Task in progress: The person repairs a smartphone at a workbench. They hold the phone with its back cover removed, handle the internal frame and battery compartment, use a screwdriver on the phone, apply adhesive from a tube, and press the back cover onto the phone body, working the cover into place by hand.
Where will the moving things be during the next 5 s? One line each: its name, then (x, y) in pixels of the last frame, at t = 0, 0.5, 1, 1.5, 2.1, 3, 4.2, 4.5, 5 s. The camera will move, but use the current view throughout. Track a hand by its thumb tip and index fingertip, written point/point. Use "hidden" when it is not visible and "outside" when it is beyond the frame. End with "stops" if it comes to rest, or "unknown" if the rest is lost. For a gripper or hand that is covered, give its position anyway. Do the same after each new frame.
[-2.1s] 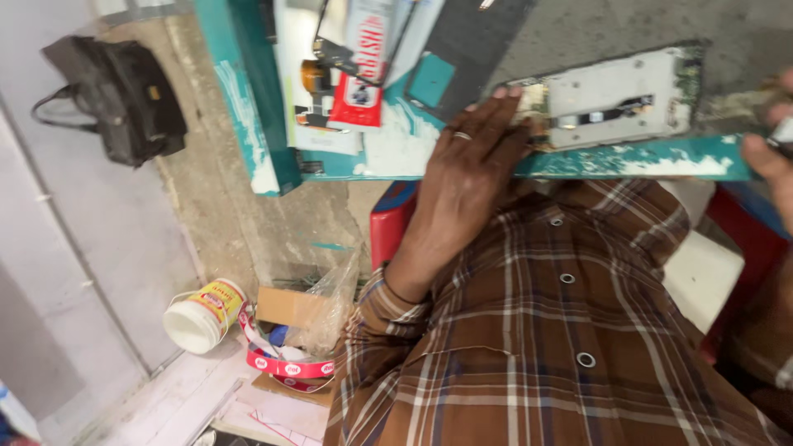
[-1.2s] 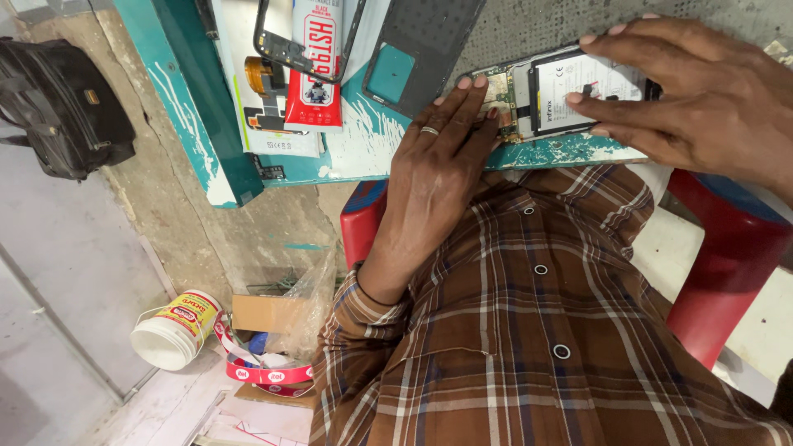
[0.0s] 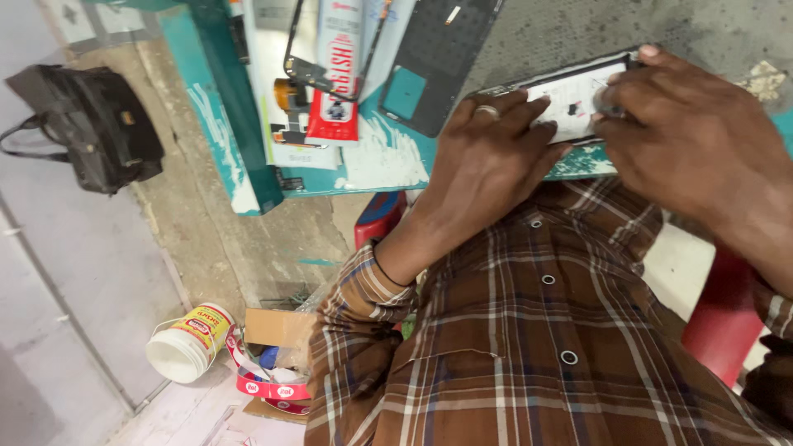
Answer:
opened smartphone body: (560, 105) (587, 102) stops
white-labelled phone battery: (572, 104) (683, 91) stops
black phone mid-frame: (337, 37) (337, 37) (337, 37) (344, 12) (303, 7) (325, 14) (464, 49) (483, 48) (489, 47)
tiny phone side button: (454, 15) (454, 15) (454, 15) (454, 15) (454, 15) hidden (503, 32) (499, 28) hidden
left hand: (556, 149)/(537, 125) (329, 45)/(280, 18) outside outside (282, 16)/(271, 20) (338, 46)/(381, 61) (499, 119)/(463, 165) (504, 124)/(475, 166) (496, 118)/(492, 100)
right hand: (614, 141)/(605, 124) (691, 107)/(697, 88) (703, 98)/(706, 79) (698, 101)/(710, 84) (545, 42)/(556, 25) outside (511, 41)/(544, 1) (508, 42)/(525, 24) (505, 39)/(523, 20)

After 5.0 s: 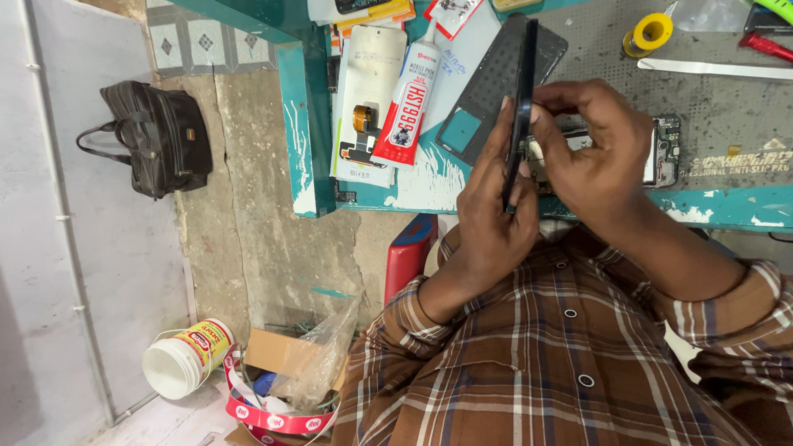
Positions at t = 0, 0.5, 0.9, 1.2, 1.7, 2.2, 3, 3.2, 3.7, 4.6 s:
white-labelled phone battery: (646, 155) (646, 155) (646, 155) (646, 155) (646, 155) (646, 155) (646, 155) (646, 155) (646, 155) (630, 144)
black phone mid-frame: (520, 114) (510, 118) (501, 140) (503, 154) (501, 165) (506, 169) (507, 187) (525, 188) (566, 173) (741, 115)
left hand: (521, 167)/(519, 154) (538, 175)/(523, 118) (490, 124)/(480, 87) (492, 117)/(487, 102) (496, 126)/(490, 110) (499, 136)/(494, 110) (518, 150)/(510, 120) (545, 153)/(540, 121) (550, 163)/(538, 136) (537, 202)/(506, 123)
right hand: (531, 111)/(545, 99) (527, 108)/(551, 89) (522, 122)/(535, 101) (527, 123)/(524, 105) (514, 128)/(532, 112) (518, 135)/(539, 130) (553, 142)/(539, 142) (587, 150)/(520, 178) (645, 155)/(551, 163) outside/(725, 90)

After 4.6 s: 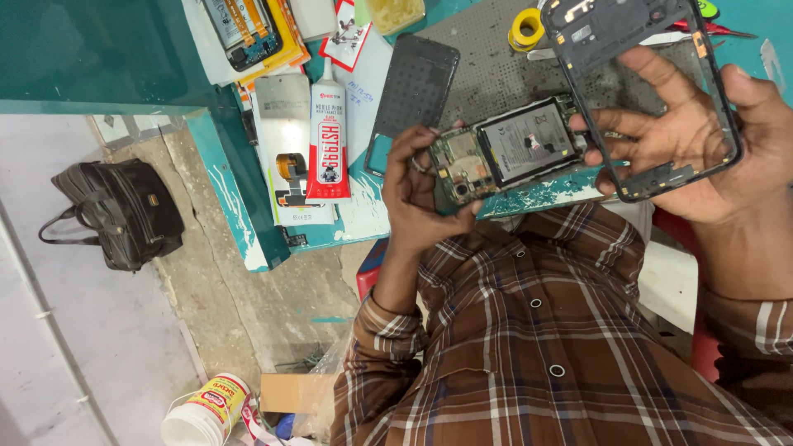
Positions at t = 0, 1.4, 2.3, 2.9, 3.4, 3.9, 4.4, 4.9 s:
opened smartphone body: (508, 151) (452, 163) (436, 157) (462, 133) (452, 138) (333, 150) (400, 177) (377, 171)
white-labelled phone battery: (527, 142) (471, 171) (487, 152) (499, 137) (485, 146) (353, 151) (425, 191) (404, 178)
black phone mid-frame: (642, 81) (482, 107) (475, 133) (492, 118) (561, 82) (605, 111) (504, 109) (483, 94)
left hand: (481, 200)/(433, 134) (395, 102)/(447, 72) (395, 91)/(438, 76) (390, 91)/(481, 11) (375, 114)/(458, 43) (243, 168)/(277, 85) (325, 149)/(407, 108) (296, 155)/(364, 92)
right hand: (731, 76)/(622, 60) (515, 158)/(489, 100) (493, 195)/(473, 125) (504, 188)/(548, 71) (602, 150)/(671, 40) (665, 111)/(632, 71) (578, 102)/(549, 64) (562, 77)/(572, 72)

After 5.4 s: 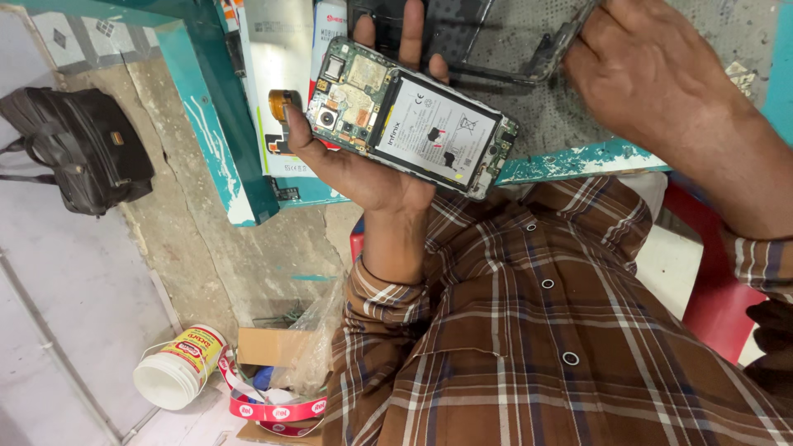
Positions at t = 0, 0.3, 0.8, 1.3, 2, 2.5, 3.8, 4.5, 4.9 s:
opened smartphone body: (411, 119) (431, 135) (478, 148) (485, 154) (493, 139) (479, 156) (474, 134) (464, 121) (458, 89)
white-labelled phone battery: (436, 130) (455, 147) (505, 162) (511, 169) (510, 151) (498, 167) (489, 153) (477, 145) (472, 117)
black phone mid-frame: (496, 31) (493, 44) (531, 55) (534, 50) (537, 54) (527, 63) (530, 68) (542, 61) (543, 36)
tiny phone side button: (555, 36) (556, 24) (558, 4) outside hidden hidden hidden hidden hidden
left hand: (278, 110)/(357, 34) (309, 123)/(391, 52) (363, 123)/(442, 62) (367, 132)/(458, 71) (391, 96)/(480, 35) (372, 117)/(456, 56) (369, 56)/(477, 19) (358, 19)/outside outside
right hand: (594, 71)/(595, 60) (638, 46)/(639, 34) (599, 30)/(594, 26) (600, 23)/(595, 17) (575, 13)/outside (572, 32)/(578, 11) (564, 41)/(572, 22) (633, 27)/(533, 39) (621, 43)/(562, 8)

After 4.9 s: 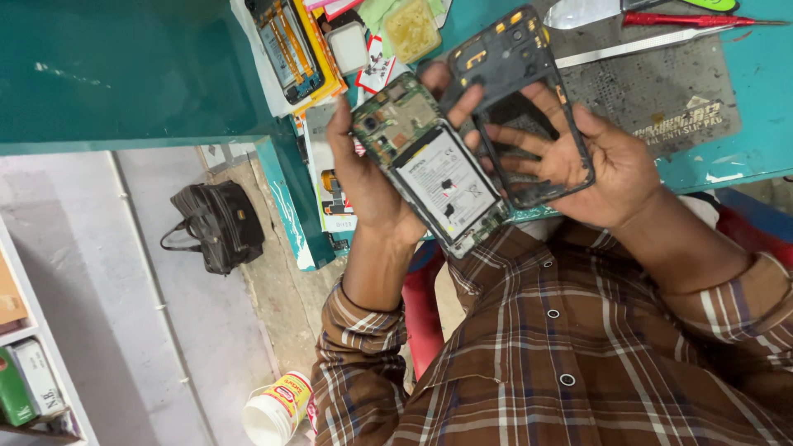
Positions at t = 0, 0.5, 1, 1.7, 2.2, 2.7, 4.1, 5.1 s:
opened smartphone body: (430, 165) (477, 188) (476, 191) (470, 174) (471, 181) (476, 187) (494, 183) (486, 188)
white-labelled phone battery: (445, 183) (485, 216) (486, 219) (479, 203) (480, 208) (483, 215) (496, 208) (491, 213)
black phone mid-frame: (520, 108) (512, 96) (507, 98) (505, 92) (502, 91) (502, 93) (503, 89) (491, 96)
left hand: (335, 104)/(439, 68) (419, 104)/(530, 111) (421, 109)/(523, 110) (425, 97)/(517, 103) (437, 120)/(515, 112) (440, 125)/(518, 118) (465, 117)/(517, 99) (446, 122)/(517, 106)
right hand: (580, 106)/(523, 88) (563, 128)/(528, 91) (549, 133)/(518, 98) (539, 138)/(513, 101) (536, 133)/(507, 101) (544, 124)/(513, 86) (544, 101)/(512, 91) (541, 103)/(508, 105)

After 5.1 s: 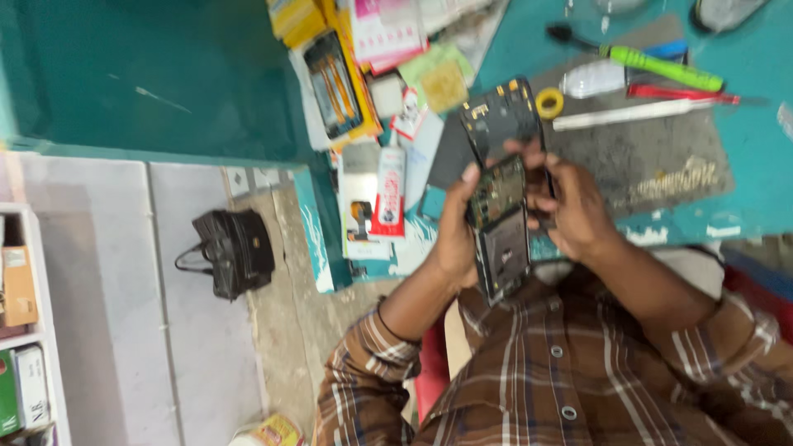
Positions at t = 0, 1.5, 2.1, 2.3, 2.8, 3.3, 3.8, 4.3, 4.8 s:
opened smartphone body: (501, 229) (499, 236) (517, 238) (506, 238) (504, 225) (504, 225) (504, 225) (505, 225) (506, 236)
white-labelled phone battery: (504, 253) (507, 260) (523, 261) (512, 260) (510, 245) (511, 245) (511, 245) (511, 245) (512, 256)
black phone mid-frame: (508, 149) (540, 153) (558, 177) (577, 195) (580, 190) (573, 188) stops
left hand: (468, 167)/(532, 159) (452, 175)/(534, 172) (479, 171)/(558, 173) (467, 175)/(540, 172) (463, 163)/(535, 157) (463, 164)/(534, 161) (464, 164)/(533, 161) (464, 163)/(535, 158) (463, 178)/(540, 178)
right hand: (554, 158)/(523, 158) (551, 171)/(526, 169) (580, 178)/(576, 159) (599, 174)/(591, 156) (604, 165)/(607, 164) (602, 168)/(601, 159) (589, 169)/(593, 159) (583, 173)/(589, 163) (591, 154)/(596, 143)

